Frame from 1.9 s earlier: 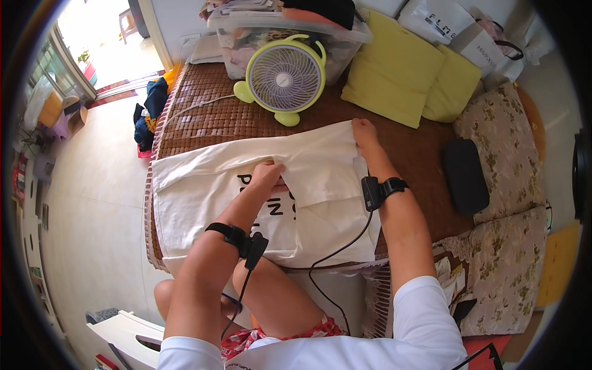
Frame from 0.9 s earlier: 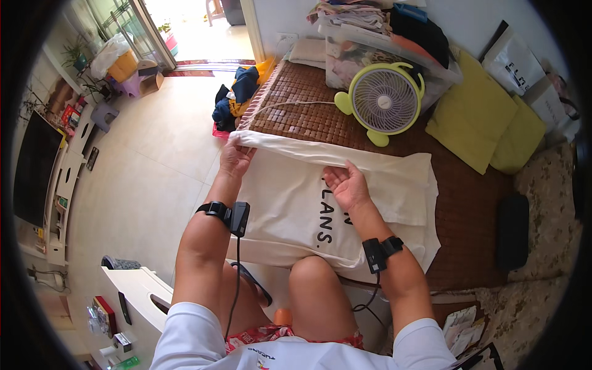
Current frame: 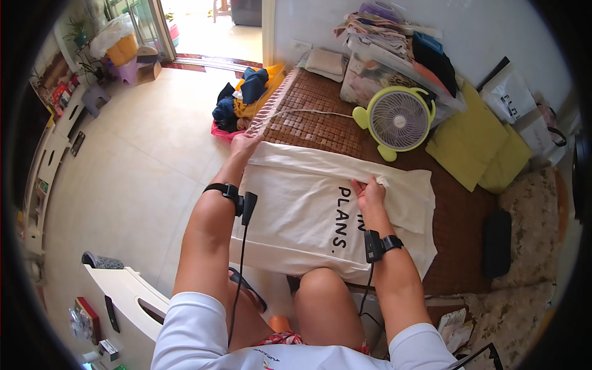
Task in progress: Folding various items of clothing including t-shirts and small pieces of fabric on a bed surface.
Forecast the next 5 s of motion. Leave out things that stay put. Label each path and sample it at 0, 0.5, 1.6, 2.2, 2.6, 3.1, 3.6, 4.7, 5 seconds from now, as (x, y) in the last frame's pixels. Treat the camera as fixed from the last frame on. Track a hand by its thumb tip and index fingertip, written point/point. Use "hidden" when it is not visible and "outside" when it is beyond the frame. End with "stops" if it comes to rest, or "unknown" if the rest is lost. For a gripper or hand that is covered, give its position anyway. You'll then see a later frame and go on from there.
cream printed t-shirt: (335, 211) (333, 212) (342, 210) (344, 210) (354, 210) (353, 221) (360, 219) (354, 213) (349, 212)
left hand: (257, 136)/(252, 138) (258, 144)/(251, 134) (372, 226)/(361, 215) (374, 211)/(362, 209) (368, 221)/(359, 220) (364, 207)/(369, 197) (365, 264)/(375, 265) (369, 231)/(365, 233) (370, 240)/(363, 232)
right hand: (370, 174)/(364, 173) (371, 175)/(366, 174) (408, 239)/(409, 236) (412, 228)/(411, 235) (409, 238)/(410, 242) (407, 234)/(410, 224) (400, 290)/(398, 280) (414, 236)/(412, 238) (413, 226)/(416, 228)

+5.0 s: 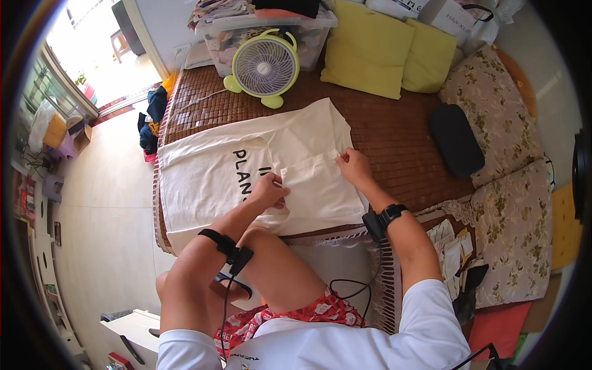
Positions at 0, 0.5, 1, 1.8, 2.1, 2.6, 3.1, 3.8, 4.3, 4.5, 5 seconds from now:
cream printed t-shirt: (261, 171) (257, 180) (254, 183) (247, 182) (245, 182) (245, 180) (240, 182) (241, 180) (239, 187) (236, 187) (245, 190)
left hand: (290, 189)/(283, 184) (226, 227)/(226, 221) (197, 236)/(195, 234) (180, 235)/(179, 236) (172, 224)/(177, 227) (186, 228)/(176, 226) (183, 231)/(173, 228) (186, 230)/(180, 235) (183, 229)/(184, 235) (178, 226)/(181, 229) (173, 186)/(178, 190)
right hand: (337, 157)/(343, 157) (296, 222)/(287, 201) (280, 227)/(275, 220) (274, 219)/(280, 211) (271, 222)/(281, 214) (283, 218)/(281, 205) (270, 184)/(273, 176) (260, 196)/(256, 168) (189, 266)/(192, 254) (177, 253)/(183, 246) (190, 270)/(196, 264)

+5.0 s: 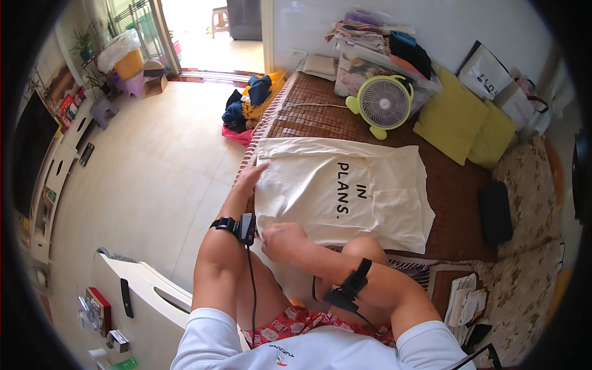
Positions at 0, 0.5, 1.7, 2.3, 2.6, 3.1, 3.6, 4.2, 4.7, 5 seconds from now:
cream printed t-shirt: (342, 194) (349, 190) (372, 195) (360, 199) (358, 195) (359, 197) (370, 194) (369, 196) (358, 192) (357, 194)
left hand: (266, 165)/(265, 171) (259, 126)/(258, 126) (314, 189)/(302, 188) (326, 233)/(314, 240) (323, 236)/(315, 236) (316, 233)/(308, 232) (312, 226)/(300, 227) (313, 205)/(299, 203) (312, 190)/(307, 169) (329, 231)/(339, 210)
right hand: (266, 244)/(272, 241) (278, 245)/(284, 245) (332, 243)/(334, 235) (334, 166)/(326, 160) (329, 149)/(325, 135) (334, 134)/(336, 126) (422, 207)/(423, 207) (405, 235)/(409, 236) (382, 244)/(375, 240) (396, 232)/(390, 227)

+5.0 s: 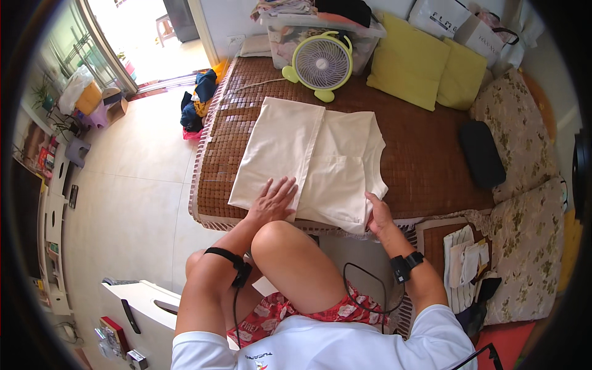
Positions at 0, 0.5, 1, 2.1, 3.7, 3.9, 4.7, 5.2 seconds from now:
cream printed t-shirt: (311, 165) (309, 164) (307, 168) (336, 173) (325, 175) stops
left hand: (290, 209)/(294, 186) (279, 186)/(268, 166) (308, 229)/(311, 213) (304, 222)/(319, 208) (252, 223)/(266, 214) (252, 219)/(265, 213) stops
right hand: (363, 195)/(358, 191) (349, 208)/(346, 202) (332, 203)/(324, 203) (407, 188)/(407, 185) (381, 124)/(383, 130) (382, 154)/(386, 161) (380, 122)/(376, 126) (384, 160)/(389, 159)

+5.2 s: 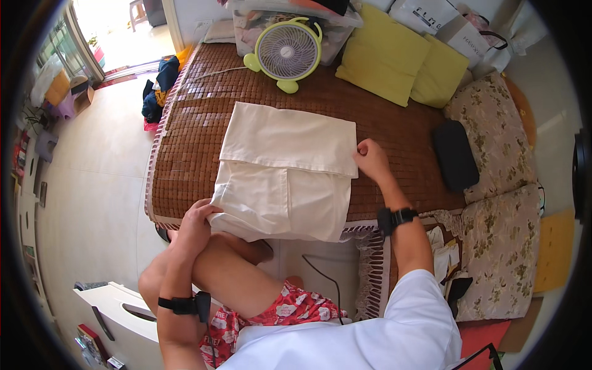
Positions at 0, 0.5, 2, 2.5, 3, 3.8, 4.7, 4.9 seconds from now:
right hand: (351, 157)/(356, 157) (342, 177)/(338, 169) (341, 177)/(341, 171) (351, 174)/(353, 172) (351, 178)/(353, 174) (323, 187)/(334, 163) (333, 227)/(330, 225) (332, 226)/(323, 224)

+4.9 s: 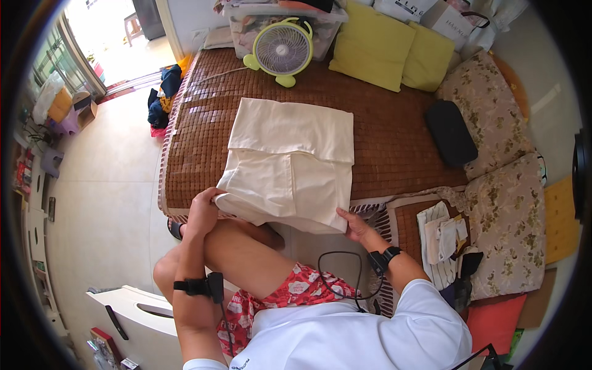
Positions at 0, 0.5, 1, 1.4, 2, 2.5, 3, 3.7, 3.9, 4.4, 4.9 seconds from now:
cream printed t-shirt: (290, 164) (292, 168) (291, 132) (290, 140) (289, 156) stops
left hand: (217, 202)/(224, 192) (217, 200)/(220, 192) (229, 120)/(231, 120) (239, 153)/(234, 148) (228, 142)/(229, 141) (232, 147)/(222, 141) (225, 156)/(217, 146) (225, 154)/(219, 144) (226, 154)/(220, 144) (224, 153)/(220, 143) (220, 152)/(214, 140)
right hand: (339, 207)/(331, 207) (355, 205)/(338, 203) (365, 136)/(360, 137) (347, 157)/(353, 161) (351, 133)/(348, 135) (356, 134)/(351, 140) (352, 129)/(354, 136) (324, 120)/(323, 118) (324, 115)/(326, 113) (345, 120)/(349, 117) (344, 136)/(352, 123)

